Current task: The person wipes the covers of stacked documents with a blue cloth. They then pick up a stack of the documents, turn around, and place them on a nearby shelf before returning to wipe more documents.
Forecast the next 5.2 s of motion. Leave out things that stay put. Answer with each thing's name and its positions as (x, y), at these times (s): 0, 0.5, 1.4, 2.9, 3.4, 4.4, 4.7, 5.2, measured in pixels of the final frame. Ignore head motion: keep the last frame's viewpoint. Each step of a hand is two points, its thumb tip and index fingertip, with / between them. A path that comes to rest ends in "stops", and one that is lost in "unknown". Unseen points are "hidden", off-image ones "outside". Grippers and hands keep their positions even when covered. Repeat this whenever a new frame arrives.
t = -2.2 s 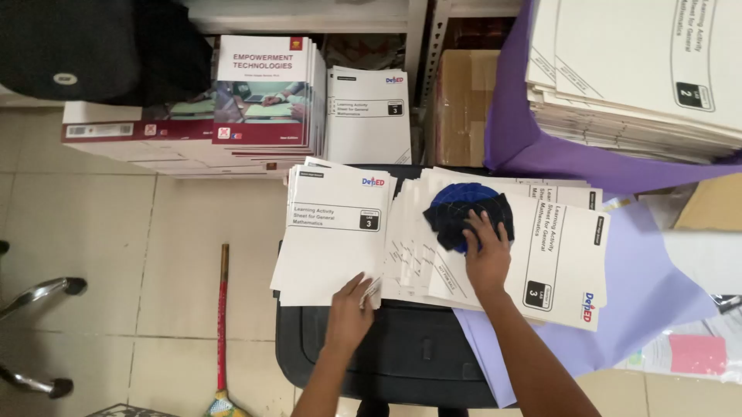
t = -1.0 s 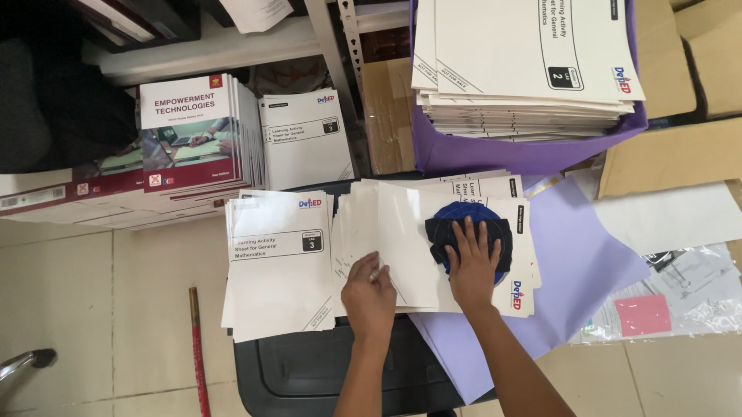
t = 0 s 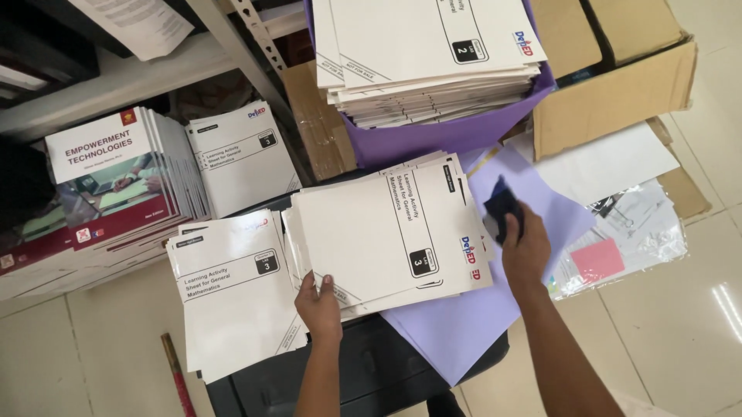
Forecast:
blue and black cloth: (502, 210) (345, 210) (403, 261) (433, 225) (441, 190) (513, 210) (383, 223) (391, 225)
white mathematics activity booklet: (388, 240) (387, 236) (388, 240) (407, 240) (414, 242) (392, 242) (205, 227) (233, 281)
left hand: (329, 277)/(318, 268) (327, 275)/(321, 267) (332, 276)/(320, 271) (358, 269)/(352, 252) (357, 269)/(339, 261) (338, 271)/(321, 258) (189, 348)/(179, 330) (262, 351)/(271, 332)
right hand: (510, 215)/(519, 202) (324, 238)/(323, 203) (404, 275)/(397, 254) (404, 230)/(419, 195) (410, 196)/(416, 168) (514, 213)/(518, 208) (389, 234)/(389, 208) (373, 240)/(377, 212)

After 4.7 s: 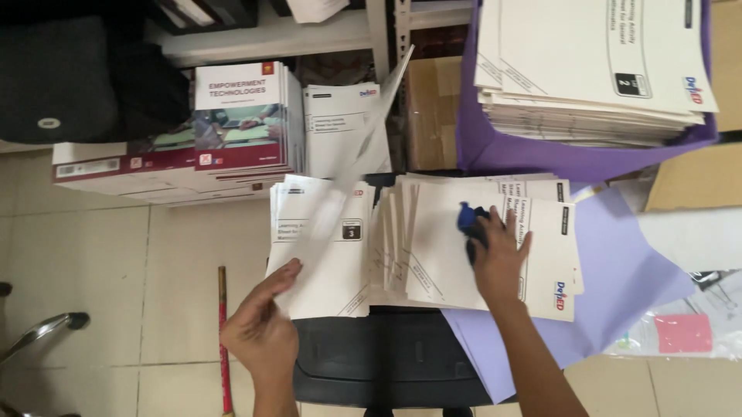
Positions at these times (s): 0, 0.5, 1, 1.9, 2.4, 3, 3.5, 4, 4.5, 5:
blue and black cloth: (473, 229) (479, 234) (486, 241) (557, 265) (443, 224) (632, 268) (546, 250) (556, 265) (444, 251) (575, 222)
white mathematics activity booklet: (342, 185) (319, 242) (327, 249) stops
white mathematics activity booklet: (493, 251) (493, 251) (491, 249) (483, 249) (476, 248) (495, 221) (481, 265) (484, 256) (504, 260) (493, 253)
left hand: (288, 290)/(287, 270) (320, 313)/(333, 298) (430, 261)/(406, 243) (421, 273)/(413, 259) (422, 273)/(417, 264) (418, 255)/(420, 247) (403, 278)/(416, 254) (418, 271)/(422, 252) (418, 257)/(412, 235) (424, 245)/(411, 229)
right hand: (476, 242)/(484, 216) (456, 243)/(468, 217) (487, 241)/(493, 226) (537, 277)/(553, 252) (415, 247)/(423, 213) (654, 271)/(658, 262) (554, 261)/(550, 261) (535, 266)/(552, 243) (428, 259)/(424, 236) (582, 220)/(583, 210)

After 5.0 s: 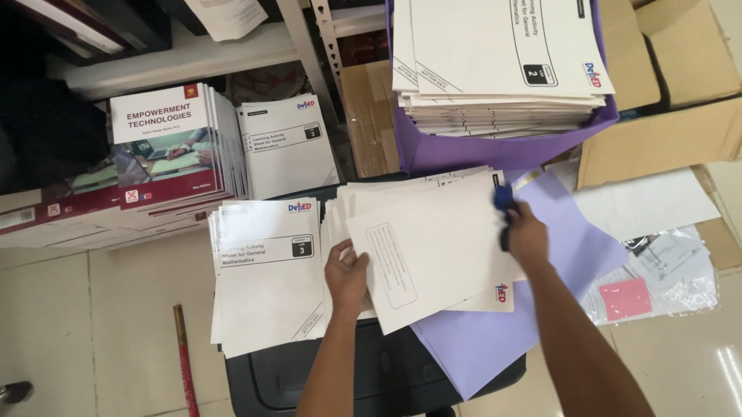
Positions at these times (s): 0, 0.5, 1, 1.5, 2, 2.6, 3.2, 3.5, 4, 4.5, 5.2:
blue and black cloth: (506, 212) (403, 238) (393, 241) (400, 236) (456, 235) (420, 263) (373, 255) (500, 218) (610, 242) (386, 275) (388, 256)
white mathematics activity booklet: (435, 253) (248, 222) (262, 257) (260, 275) stops
white mathematics activity booklet: (481, 298) (481, 298) (481, 298) (481, 298) (390, 261) (433, 256) (440, 258) (438, 261) (442, 294) (428, 270) (438, 262)
left hand: (366, 255)/(353, 242) (161, 307)/(138, 296) (284, 324)/(292, 309) (346, 275)/(328, 268) (333, 281)/(327, 273) (368, 288)/(370, 276) (367, 300)/(370, 289) (373, 288)/(375, 279) (351, 270)/(354, 259) (352, 275)/(352, 252) (364, 275)/(344, 235)
right hand: (510, 210)/(512, 200) (418, 239)/(414, 219) (379, 256)/(380, 228) (398, 240)/(397, 225) (465, 235)/(460, 230) (402, 282)/(410, 248) (361, 275)/(355, 249) (498, 225)/(505, 207) (641, 247)/(623, 244) (355, 303)/(358, 265) (377, 284)/(372, 258)

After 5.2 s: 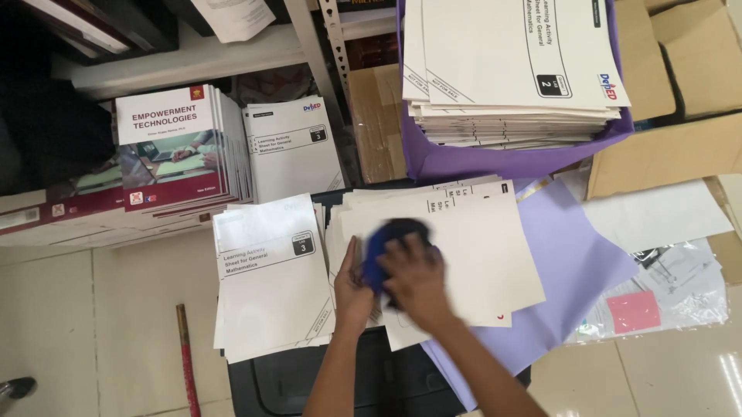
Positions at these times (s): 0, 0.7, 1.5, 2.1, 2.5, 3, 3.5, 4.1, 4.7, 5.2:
blue and black cloth: (400, 257) (547, 210) (401, 227) (402, 229) (456, 225) (440, 260) (402, 246) (518, 237) (617, 236) (419, 259)
white mathematics activity booklet: (454, 268) (435, 266) (252, 270) (265, 279) stops
left hand: (376, 277)/(354, 236) (374, 260)/(324, 234) (295, 325)/(308, 315) (365, 269)/(348, 266) (342, 270)/(333, 261) (361, 279)/(353, 263) (364, 280)/(355, 260) (359, 276)/(352, 262) (348, 284)/(357, 272) (364, 290)/(365, 269)
right hand: (388, 286)/(383, 259) (547, 211)/(560, 201) (394, 252)/(398, 222) (394, 252)/(398, 223) (460, 241)/(471, 231) (409, 277)/(419, 243) (404, 265)/(402, 244) (528, 225)/(525, 232) (668, 240)/(648, 221) (401, 291)/(408, 256)

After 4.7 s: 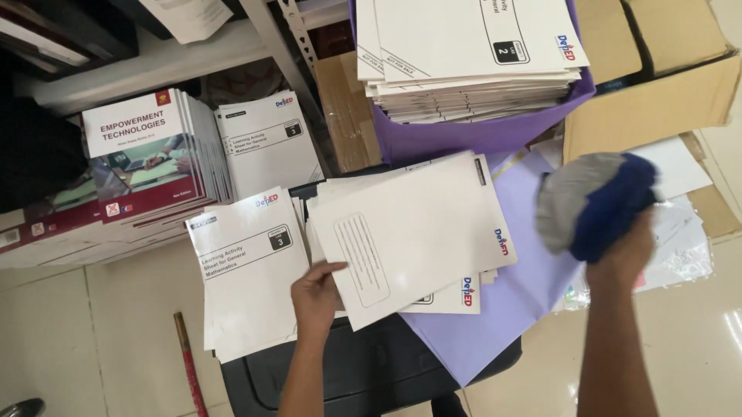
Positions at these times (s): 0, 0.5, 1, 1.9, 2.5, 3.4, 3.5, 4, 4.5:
blue and black cloth: (596, 205) (405, 242) (381, 249) (477, 190) (432, 212) (445, 188) (377, 221) (518, 204) (418, 238)
white mathematics activity booklet: (408, 239) (416, 233) (421, 239) (287, 245) (229, 258) (252, 273) stops
white mathematics activity booklet: hidden hidden hidden (435, 272) (412, 230) (425, 227) (429, 238) (427, 229) (418, 226)
left hand: (335, 270)/(343, 258) (353, 276)/(352, 256) (355, 274)/(341, 261) (238, 291)/(224, 280) (234, 331)/(255, 314) (365, 263)/(353, 262) (370, 267)/(361, 266) (362, 269)/(354, 269) (359, 266)/(351, 272)
right hand: (645, 205)/(626, 188) (389, 275)/(394, 240) (368, 275)/(369, 250) (481, 217)/(479, 193) (419, 226)/(424, 198) (441, 203)/(446, 177) (371, 242)/(375, 221) (506, 199)/(515, 183) (408, 267)/(408, 234)

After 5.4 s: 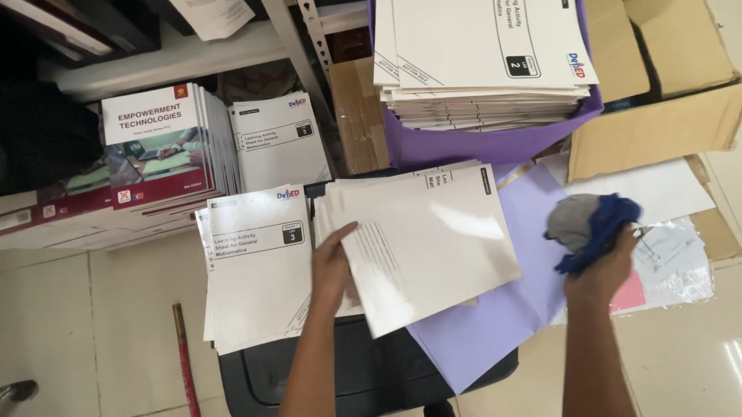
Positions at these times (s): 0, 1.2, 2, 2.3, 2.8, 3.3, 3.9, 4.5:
blue and black cloth: (591, 229) (378, 208) (467, 200) (442, 219) (444, 226) (444, 235) (493, 233) (392, 217)
white mathematics activity booklet: (427, 253) (440, 240) (199, 224) (242, 271) (260, 272) stops
left hand: (349, 246)/(362, 236) (354, 249)/(353, 231) (108, 309)/(94, 303) (259, 322)/(268, 309) (364, 268)/(340, 265) (354, 265)/(343, 262) (363, 268)/(362, 257) (367, 267)/(359, 255)
right hand: (632, 228)/(613, 209) (360, 241)/(356, 211) (484, 223)/(482, 199) (433, 245)/(430, 223) (427, 248)/(440, 233) (432, 246)/(444, 241) (481, 243)/(485, 220) (373, 241)/(374, 209)

